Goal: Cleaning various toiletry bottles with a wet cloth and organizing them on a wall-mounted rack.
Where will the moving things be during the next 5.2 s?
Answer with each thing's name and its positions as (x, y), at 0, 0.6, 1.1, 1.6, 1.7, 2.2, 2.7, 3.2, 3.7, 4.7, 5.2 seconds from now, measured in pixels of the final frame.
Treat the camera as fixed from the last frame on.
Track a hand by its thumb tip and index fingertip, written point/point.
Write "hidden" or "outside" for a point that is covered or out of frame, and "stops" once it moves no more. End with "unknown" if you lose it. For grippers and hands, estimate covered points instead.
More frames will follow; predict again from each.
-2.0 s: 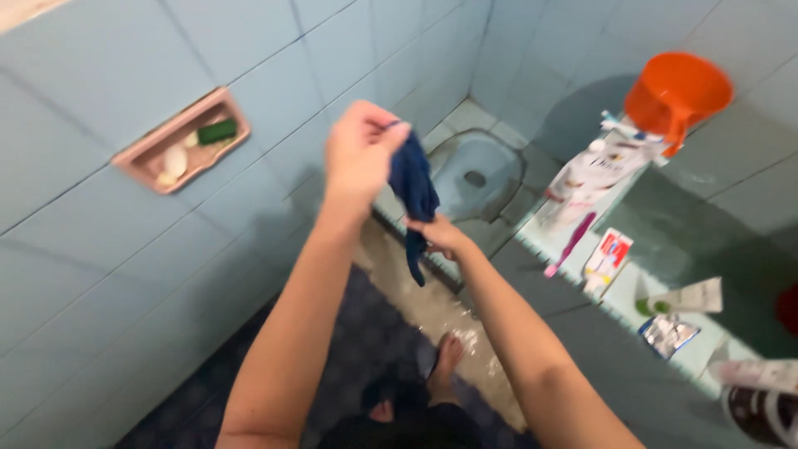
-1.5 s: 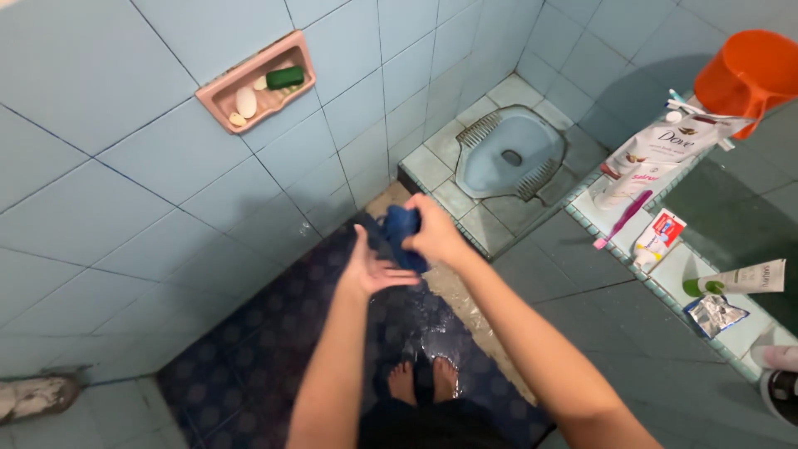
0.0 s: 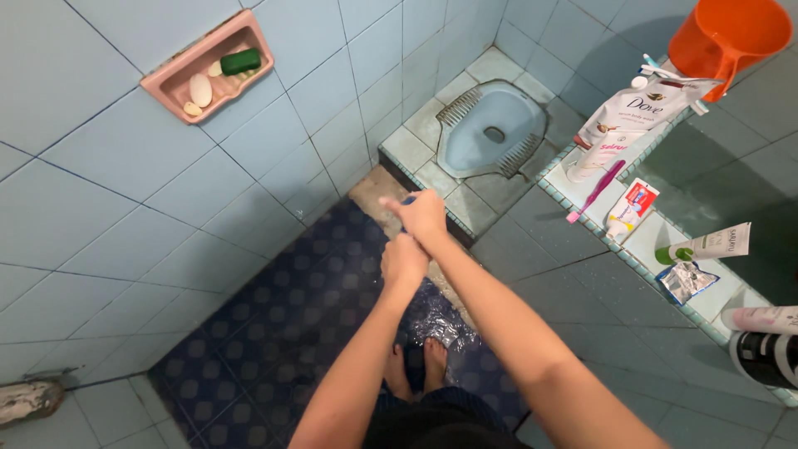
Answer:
blue cloth: (408, 206) (415, 223) (450, 235) (468, 240) (468, 241) (461, 231) (496, 167) (512, 186) (510, 239) (563, 249) (511, 187)
white Selsun tube with pink lettering: (600, 155) (600, 155) (600, 155) (600, 155) (600, 155) (600, 155) (600, 155) (600, 155) (600, 155) (528, 157) (459, 199)
left hand: (429, 242)/(418, 248) (429, 254)/(401, 211) (427, 214)/(431, 200) (494, 294)/(491, 286) (498, 296)/(493, 286) (483, 284)/(483, 280) (486, 236)/(493, 246) (482, 211)/(491, 202) (495, 184)/(480, 183) (521, 160)/(519, 159) (433, 206)/(462, 205)
right hand: (385, 202)/(401, 212) (405, 208)/(421, 199) (455, 195)/(446, 213) (412, 230)/(446, 241) (411, 232)/(445, 243) (441, 196)/(453, 216) (556, 174)/(537, 165) (583, 169)/(552, 170) (522, 238)/(532, 225) (570, 243)/(571, 223) (529, 169)/(547, 114)

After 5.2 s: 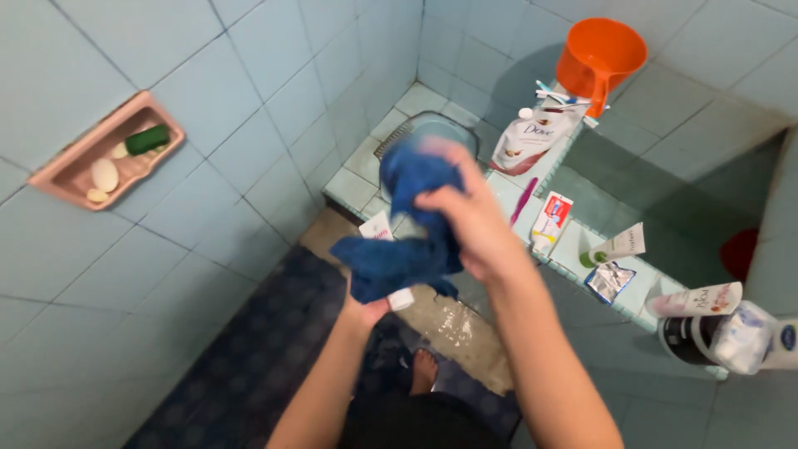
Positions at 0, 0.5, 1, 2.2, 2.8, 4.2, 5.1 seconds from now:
blue cloth: (409, 224) (416, 205) (449, 181) (456, 156) (512, 152) (461, 244) (433, 227)
white Selsun tube with pink lettering: (380, 237) (396, 258) (411, 244) (413, 233) (410, 255) (339, 217) (279, 225)
left hand: (364, 244)/(393, 238) (395, 223)/(409, 220) (418, 213)/(428, 212) (405, 219)/(428, 230) (400, 257)/(412, 259) (341, 203)/(389, 194) (337, 227)/(356, 188)
right hand: (421, 207)/(428, 154) (414, 208)/(444, 190) (444, 173)/(443, 161) (463, 156)/(482, 125) (525, 122)/(523, 108) (404, 238)/(416, 214) (423, 185)/(416, 194)

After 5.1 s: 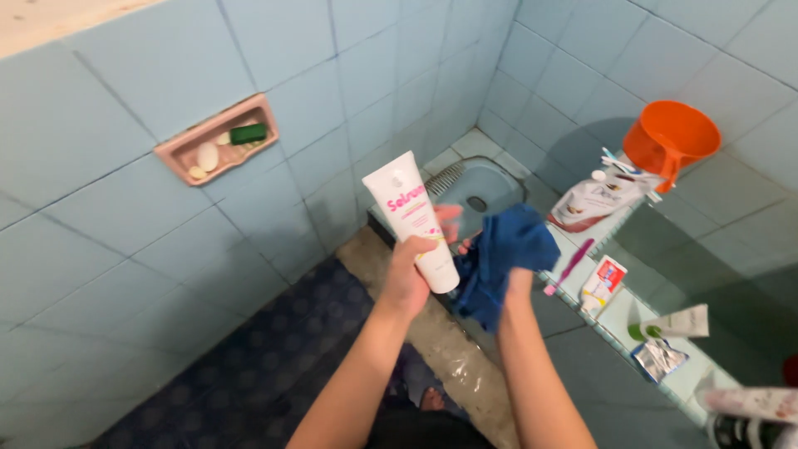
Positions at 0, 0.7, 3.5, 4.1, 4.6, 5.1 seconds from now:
blue cloth: (503, 259) (382, 300) hidden (284, 295) (444, 363) (581, 425)
white Selsun tube with pink lettering: (413, 221) (350, 288) hidden hidden hidden hidden
left hand: (428, 238)/(447, 207) (320, 283)/(355, 298) unknown
right hand: (501, 218)/(491, 226) (363, 269)/(367, 251) unknown

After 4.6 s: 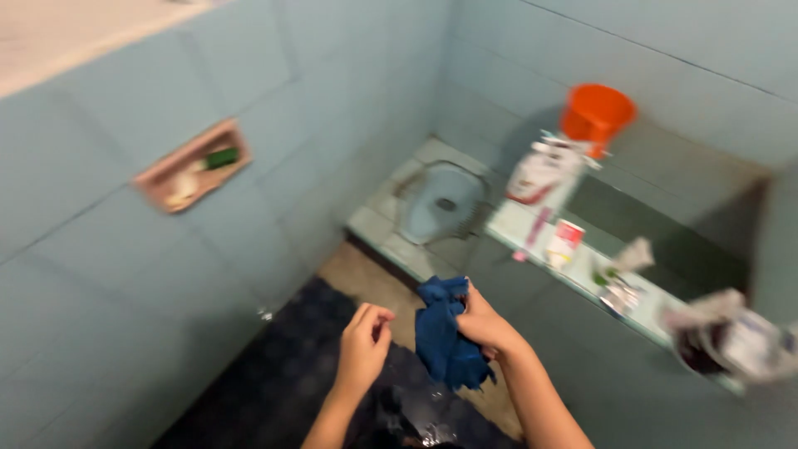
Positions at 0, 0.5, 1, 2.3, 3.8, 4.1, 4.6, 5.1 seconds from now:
blue cloth: (446, 334) (578, 364) (612, 424) (715, 350) (537, 362) (544, 335) (541, 316) (580, 290)
white Sariayu tube with green cap: (626, 261) (626, 261) (616, 276) (690, 338) (516, 271) (495, 260) (541, 279) (529, 279)
left hand: (386, 324)/(388, 318) (536, 286)/(541, 277) (599, 297)/(614, 265) (660, 334)/(658, 341) (479, 267)/(496, 273) (476, 277)/(485, 252) (511, 321)/(497, 243) (500, 322)/(472, 242)
right hand: (443, 314)/(444, 294) (597, 346)/(600, 335) (646, 421)/(648, 406) (732, 338)/(717, 322) (533, 320)/(537, 316) (551, 305)/(543, 281) (559, 282)/(541, 272) (594, 261)/(585, 254)

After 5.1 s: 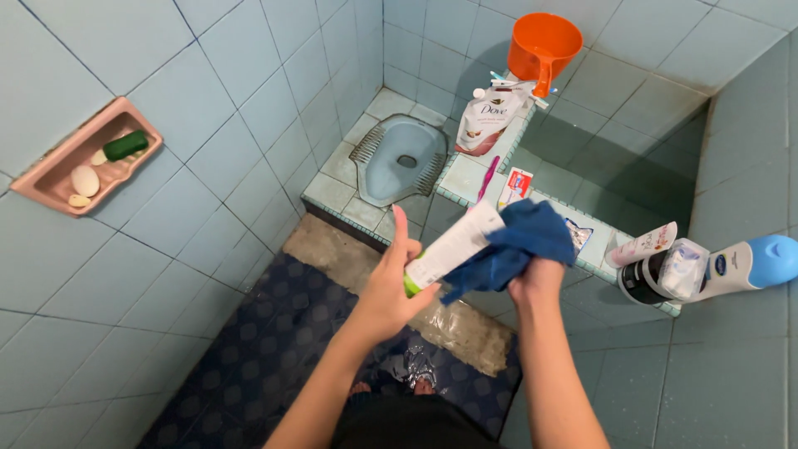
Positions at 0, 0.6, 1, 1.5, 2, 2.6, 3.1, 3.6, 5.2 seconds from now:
blue cloth: (517, 246) (458, 253) (456, 260) (390, 260) (413, 261) (376, 246) (263, 297) (75, 405) hidden
white Sariayu tube with green cap: (454, 247) (413, 292) (402, 250) (394, 202) (314, 232) (286, 242) (159, 299) outside hidden
left hand: (437, 289)/(400, 212) (413, 318)/(403, 289) (404, 293)/(387, 245) (380, 228)/(369, 219) (298, 220)/(336, 220) (272, 242)/(302, 227) (172, 304)/(173, 281) outside unknown
right hand: (529, 215)/(521, 209) (472, 226)/(467, 224) (464, 234)/(443, 226) (390, 272)/(393, 262) (422, 232)/(416, 222) (371, 211)/(364, 231) (222, 296)/(207, 262) outside unknown

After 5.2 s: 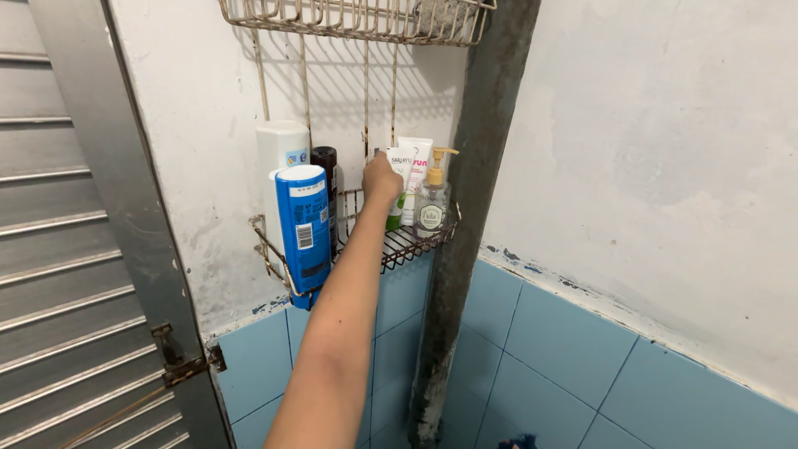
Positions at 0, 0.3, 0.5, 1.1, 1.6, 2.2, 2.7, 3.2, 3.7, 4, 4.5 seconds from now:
left hand: (395, 176)/(389, 163) (395, 167)/(383, 152) (412, 167)/(391, 134) outside outside unknown

